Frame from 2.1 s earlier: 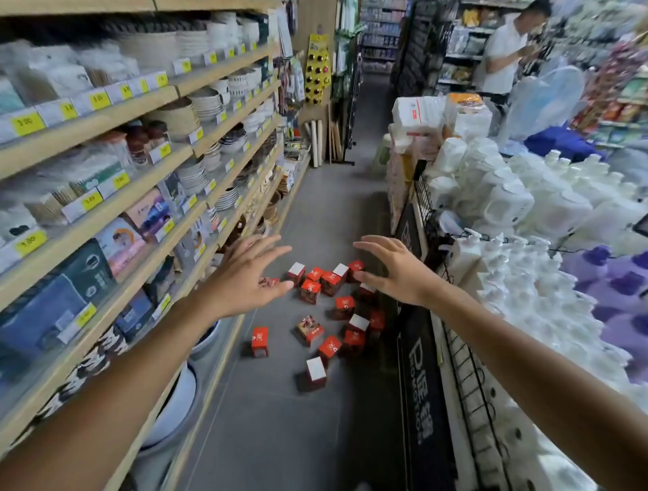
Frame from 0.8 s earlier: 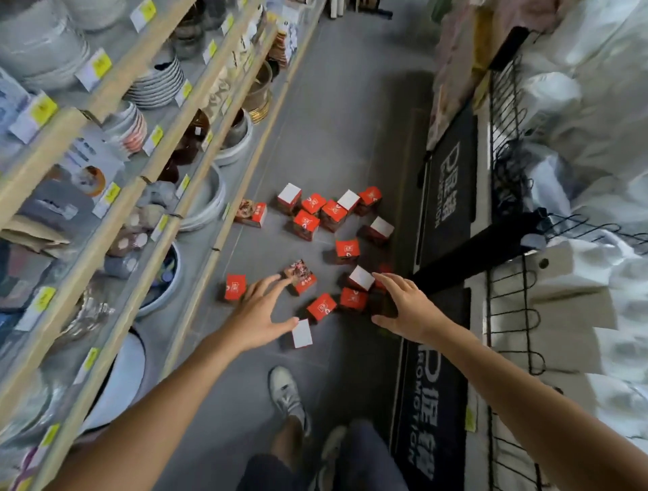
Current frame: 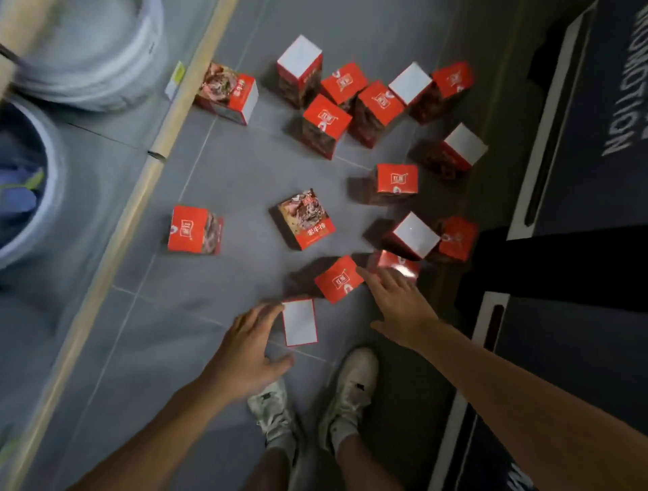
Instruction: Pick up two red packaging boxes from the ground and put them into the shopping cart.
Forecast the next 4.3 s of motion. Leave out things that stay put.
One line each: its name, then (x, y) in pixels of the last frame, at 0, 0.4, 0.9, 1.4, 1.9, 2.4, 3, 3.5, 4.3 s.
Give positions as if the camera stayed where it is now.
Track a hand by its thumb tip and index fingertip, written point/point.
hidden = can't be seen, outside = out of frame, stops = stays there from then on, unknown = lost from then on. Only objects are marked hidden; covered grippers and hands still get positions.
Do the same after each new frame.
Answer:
red carton with white end: (299, 321) (299, 321) (299, 321) (299, 317) (235, 204) hidden hidden hidden hidden
red carton with logo top: (338, 279) (338, 279) (338, 275) (355, 265) (404, 183) hidden hidden hidden hidden
left hand: (292, 357)/(282, 306) (284, 330)/(274, 294) (299, 329)/(276, 296) (318, 320)/(289, 308) (248, 274)/(205, 189) unknown
right hand: (372, 319)/(362, 263) (343, 306)/(321, 259) (349, 298)/(352, 257) (356, 293)/(374, 252) (404, 254)/(456, 148) unknown

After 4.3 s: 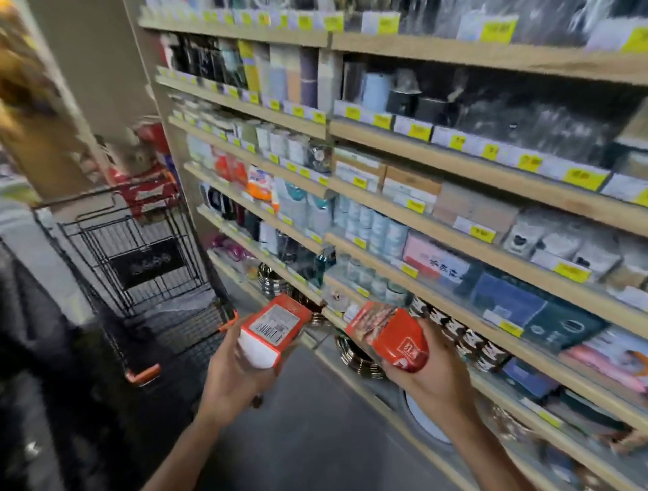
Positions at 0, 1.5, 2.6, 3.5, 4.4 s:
red carton with white end: (273, 330) (130, 277) (144, 305) (189, 338) (198, 331)
red carton with logo top: (389, 335) (197, 268) (228, 338) (216, 320) (220, 324)
left hand: (280, 376)/(262, 326) (150, 288)/(117, 284) (157, 311)/(134, 313) (200, 327)/(178, 341) (149, 274)/(146, 263)
right hand: (381, 368)/(411, 320) (187, 266)/(203, 250) (206, 335)/(230, 323) (203, 303)/(210, 284) (181, 263)/(181, 256)

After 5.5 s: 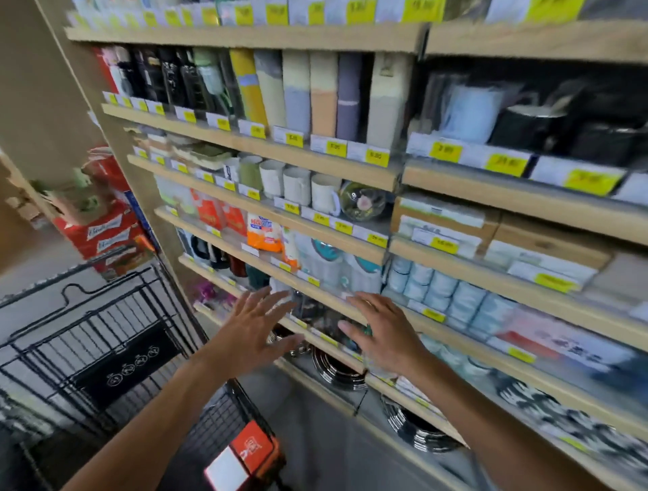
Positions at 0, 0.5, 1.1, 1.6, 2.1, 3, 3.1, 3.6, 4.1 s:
left hand: (301, 337)/(299, 298) (455, 375)/(462, 331) outside unknown
right hand: (342, 322)/(348, 299) (506, 393)/(519, 367) outside unknown

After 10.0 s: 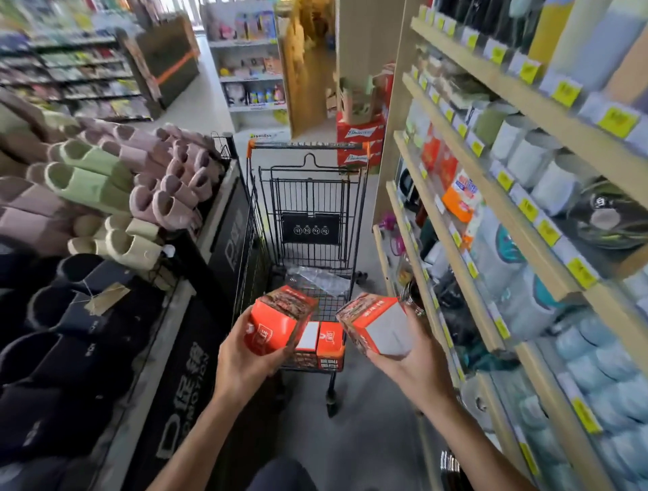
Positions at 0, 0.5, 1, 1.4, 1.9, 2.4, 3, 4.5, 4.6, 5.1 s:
red carton with white end: (376, 325) (345, 276) (329, 266) (326, 283) (335, 317) (331, 309) (330, 307) (319, 279) (319, 279) hidden
red carton with logo top: (278, 320) (269, 270) (276, 246) (281, 258) (278, 284) (286, 286) (312, 316) (297, 278) (297, 278) hidden
left hand: (295, 353)/(264, 306) (279, 297)/(259, 269) (282, 264)/(269, 243) (287, 271)/(274, 251) (283, 290)/(270, 271) (291, 291)/(277, 276) (317, 313)/(306, 308) (341, 205)/(357, 190) (355, 211)/(373, 195) (464, 330)/(499, 308)
right hand: (366, 353)/(399, 305) (334, 289)/(365, 265) (315, 272)/(341, 254) (311, 284)/(334, 271) (317, 309)/(343, 305) (310, 298)/(341, 292) (322, 294)/(341, 281) (375, 225)/(392, 210) (391, 238)/(412, 223) (504, 387)/(561, 381)

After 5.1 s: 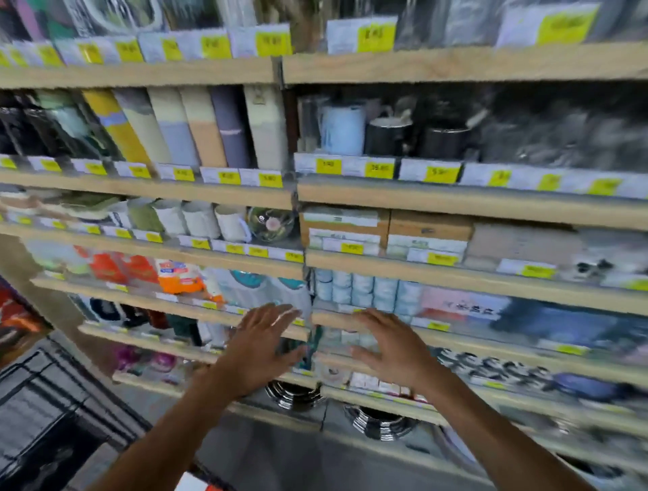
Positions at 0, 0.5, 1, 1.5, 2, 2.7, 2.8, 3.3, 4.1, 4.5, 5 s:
left hand: (307, 347)/(299, 314) (428, 416)/(438, 369) outside outside outside outside outside outside outside outside outside
right hand: (349, 346)/(354, 312) (507, 469)/(532, 434) outside outside unknown

